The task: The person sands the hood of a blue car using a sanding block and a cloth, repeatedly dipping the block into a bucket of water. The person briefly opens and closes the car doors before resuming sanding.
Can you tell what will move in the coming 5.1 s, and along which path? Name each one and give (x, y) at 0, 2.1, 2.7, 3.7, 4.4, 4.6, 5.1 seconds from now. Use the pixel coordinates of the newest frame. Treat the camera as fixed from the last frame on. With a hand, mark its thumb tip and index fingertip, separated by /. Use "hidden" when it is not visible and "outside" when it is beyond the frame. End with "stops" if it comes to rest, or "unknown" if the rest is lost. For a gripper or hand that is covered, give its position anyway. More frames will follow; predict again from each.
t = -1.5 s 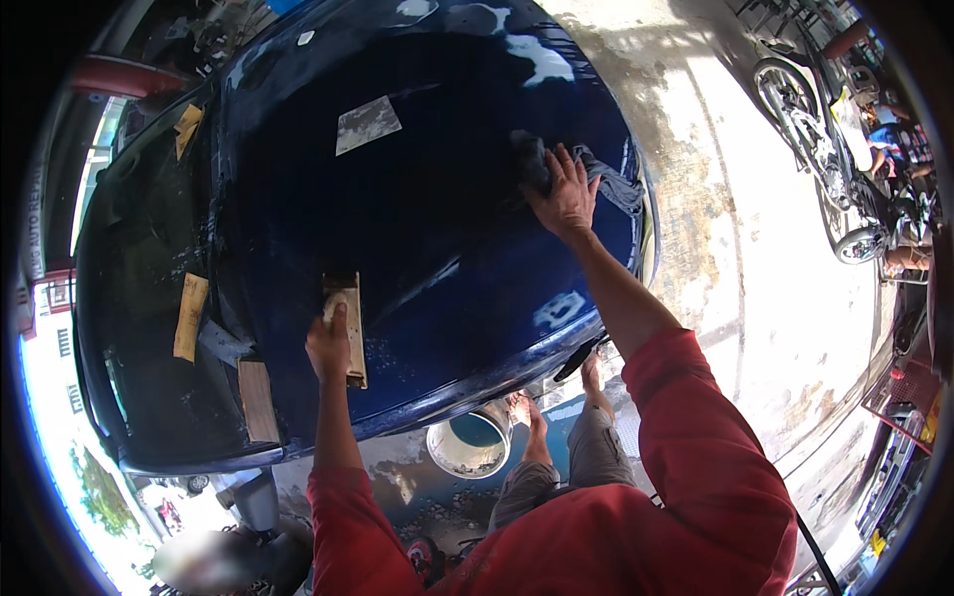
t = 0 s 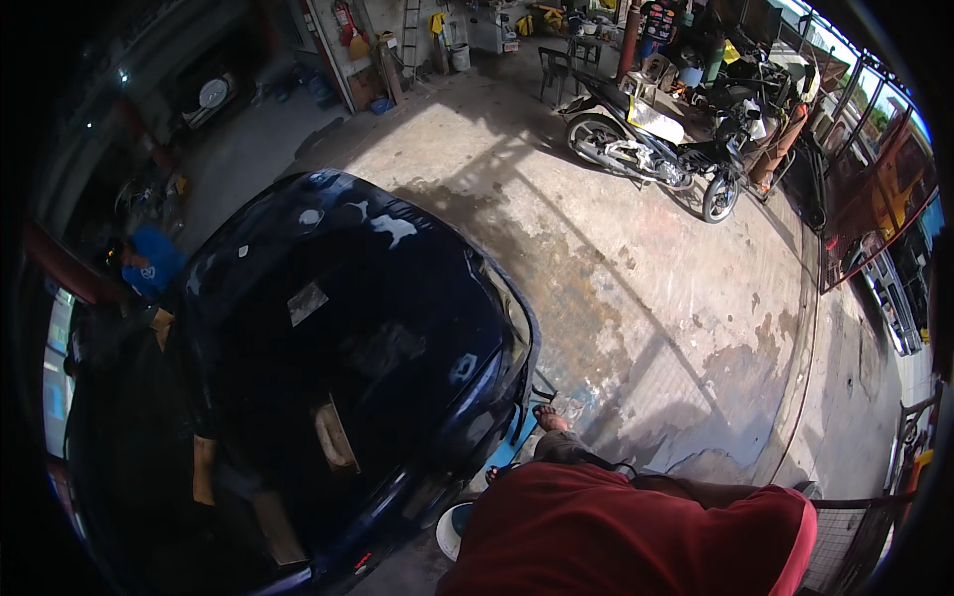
sanding block with handle: (335, 437) (335, 437) (365, 453) (330, 493) (309, 428) stops
grey cloth: (385, 350) (385, 350) (385, 350) (394, 398) (442, 333) stops
left hand: (470, 524)/(467, 531) (342, 504)/(330, 499) (383, 464)/(359, 462) (340, 505)/(335, 506) (405, 406)/(370, 401) (409, 401)/(370, 402) (382, 412)/(352, 400)
right hand: (618, 504)/(622, 501) (661, 438)/(654, 432) (428, 363)/(412, 319) (403, 421)/(387, 398) (450, 370)/(448, 313) (452, 373)/(446, 313) (459, 373)/(448, 311)

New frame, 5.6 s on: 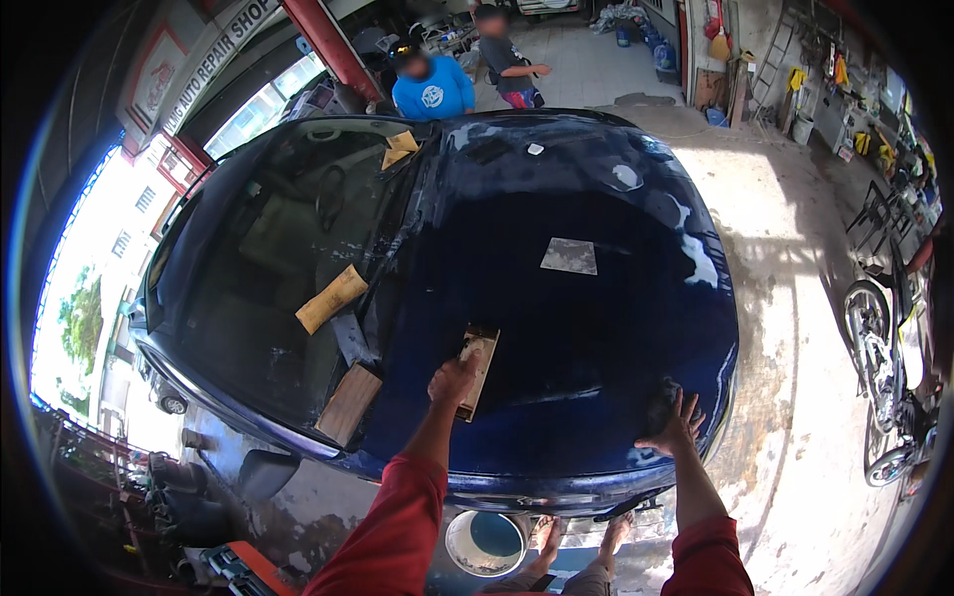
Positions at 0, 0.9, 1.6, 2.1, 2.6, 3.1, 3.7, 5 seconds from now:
grey cloth: (664, 408) (665, 408) (664, 407) (668, 407) (670, 407) (672, 406) (643, 428) (645, 448)
left hand: (478, 358)/(460, 366) (478, 357)/(459, 366) (479, 357)/(464, 368) (485, 356)/(473, 365) (484, 356)/(474, 363) (485, 355)/(474, 362) (449, 445)/(422, 427) (516, 534)/(506, 527)

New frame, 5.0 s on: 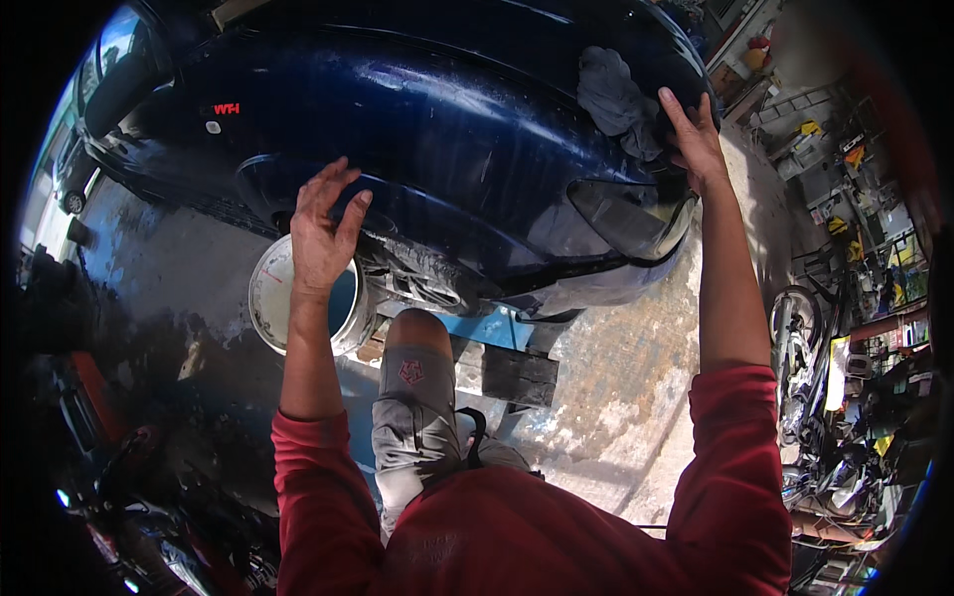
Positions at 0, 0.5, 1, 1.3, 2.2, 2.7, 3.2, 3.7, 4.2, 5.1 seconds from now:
blue front car door: (137, 137) (137, 137) (137, 137) (137, 137) (137, 137) (155, 120) (125, 163) (120, 250) (111, 273) (111, 242)
left hand: (355, 201)/(346, 183) (385, 537)/(380, 539) (286, 489)/(292, 491) (238, 474)/(243, 475) (149, 386)/(154, 388) (114, 342)/(116, 340) (102, 283)/(105, 284) (109, 288)/(111, 290) (112, 253)/(114, 256) (120, 257)/(121, 260)
right hand: (656, 111)/(701, 111) (586, 475)/(593, 470) (361, 407)/(372, 388) (240, 366)/(248, 352) (100, 151)/(106, 132) (115, 138)/(122, 127) (88, 212)/(89, 200) (83, 277)/(82, 261) (74, 285)/(75, 271) (76, 278)/(77, 267)

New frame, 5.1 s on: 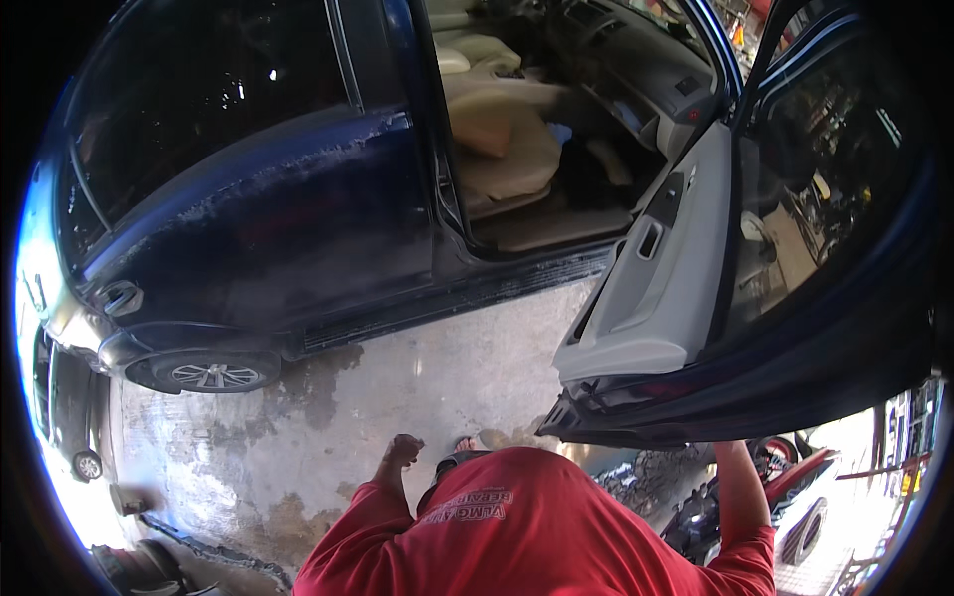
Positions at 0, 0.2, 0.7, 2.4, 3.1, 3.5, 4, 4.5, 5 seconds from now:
blue front car door: (715, 291) (727, 251) (684, 234) (506, 175) stops
blue rear car door: (283, 201) (283, 201) (283, 201) (283, 201) (189, 253) (199, 325) (432, 480) (413, 493) (449, 458)
left hand: (421, 445)/(419, 449) (445, 425)/(445, 428) (450, 448)/(447, 454) (287, 489)/(289, 489) (219, 498)/(221, 499) (218, 501)/(222, 503) (202, 498)/(206, 499) (183, 468)/(186, 468) (198, 474)/(201, 475)
right hand: (686, 410)/(690, 388) (668, 403)/(672, 380) (629, 385)/(643, 355) (176, 344)/(168, 323) (116, 324)/(129, 304) (126, 444)/(141, 435) outside outside outside

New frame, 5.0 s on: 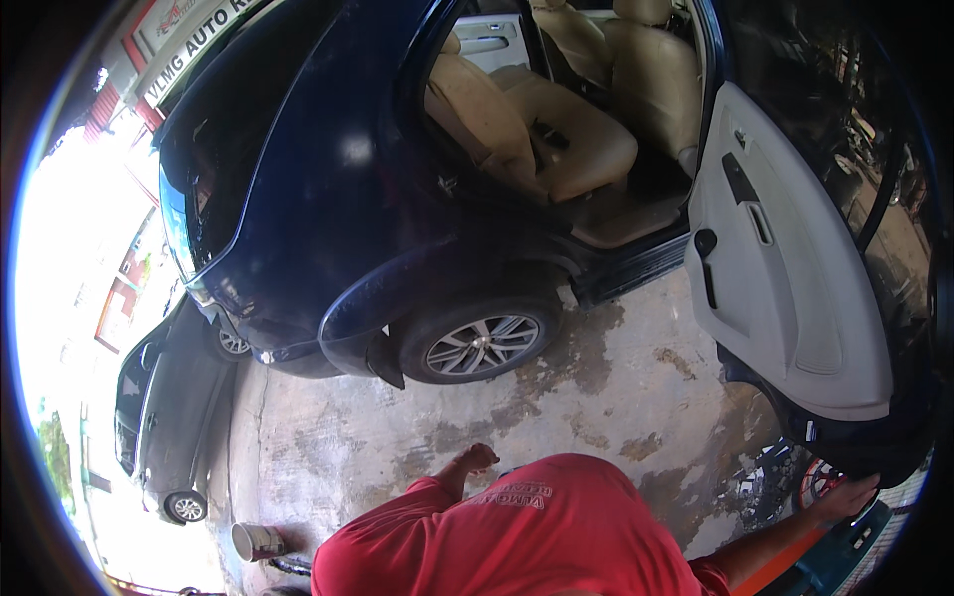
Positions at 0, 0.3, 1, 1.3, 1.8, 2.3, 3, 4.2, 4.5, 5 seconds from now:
blue rear car door: (812, 276) (816, 262) (771, 254) (705, 239) (613, 148) stops
left hand: (499, 460)/(498, 463) (506, 452)/(504, 455) (497, 451)/(493, 453) (490, 450)/(490, 449) (469, 487)/(471, 493) (474, 464)/(470, 467) (614, 381)/(609, 380) (753, 283)/(747, 286) (749, 280)/(743, 282) (798, 250)/(793, 253)
right hand: (875, 478)/(876, 477) (890, 469)/(889, 465) (793, 482)/(817, 478) (637, 438)/(687, 428) (495, 407)/(498, 377) (640, 507)/(644, 511) (715, 491)/(714, 492) (786, 416)/(782, 424) (831, 382)/(832, 384) (862, 314)/(861, 320)

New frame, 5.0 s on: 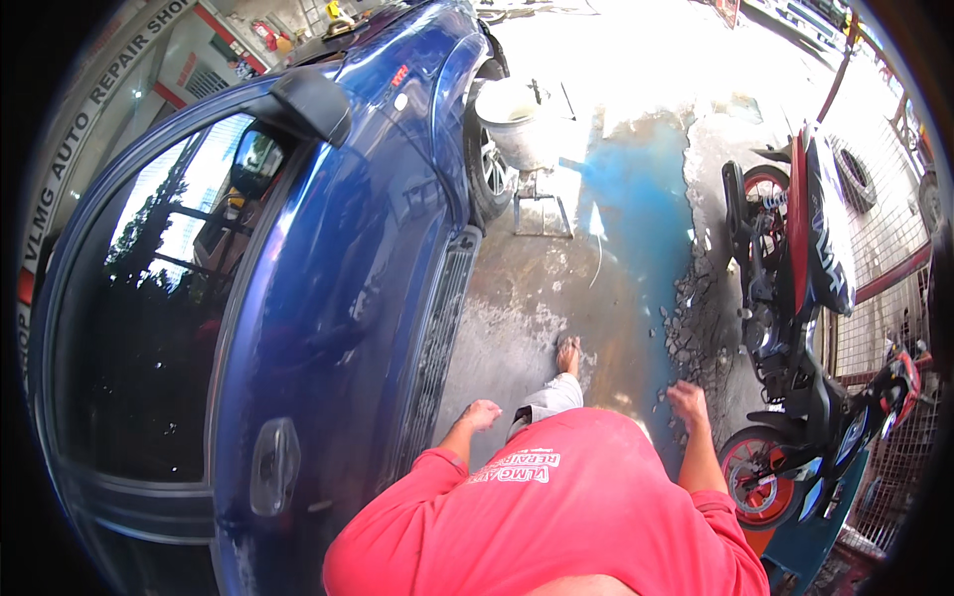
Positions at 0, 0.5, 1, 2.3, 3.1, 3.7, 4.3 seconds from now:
left hand: (501, 411)/(499, 413) (516, 283)/(513, 287) (523, 264)/(520, 271) (530, 167)/(530, 172) (443, 15)/(434, 17) outside/(381, 0) (348, 21)/(327, 31)
right hand: (669, 394)/(673, 395) (670, 410)/(674, 411) (713, 252)/(716, 258) (624, 74)/(627, 78) outside (428, 6)/(416, 2) (429, 4)/(422, 2)

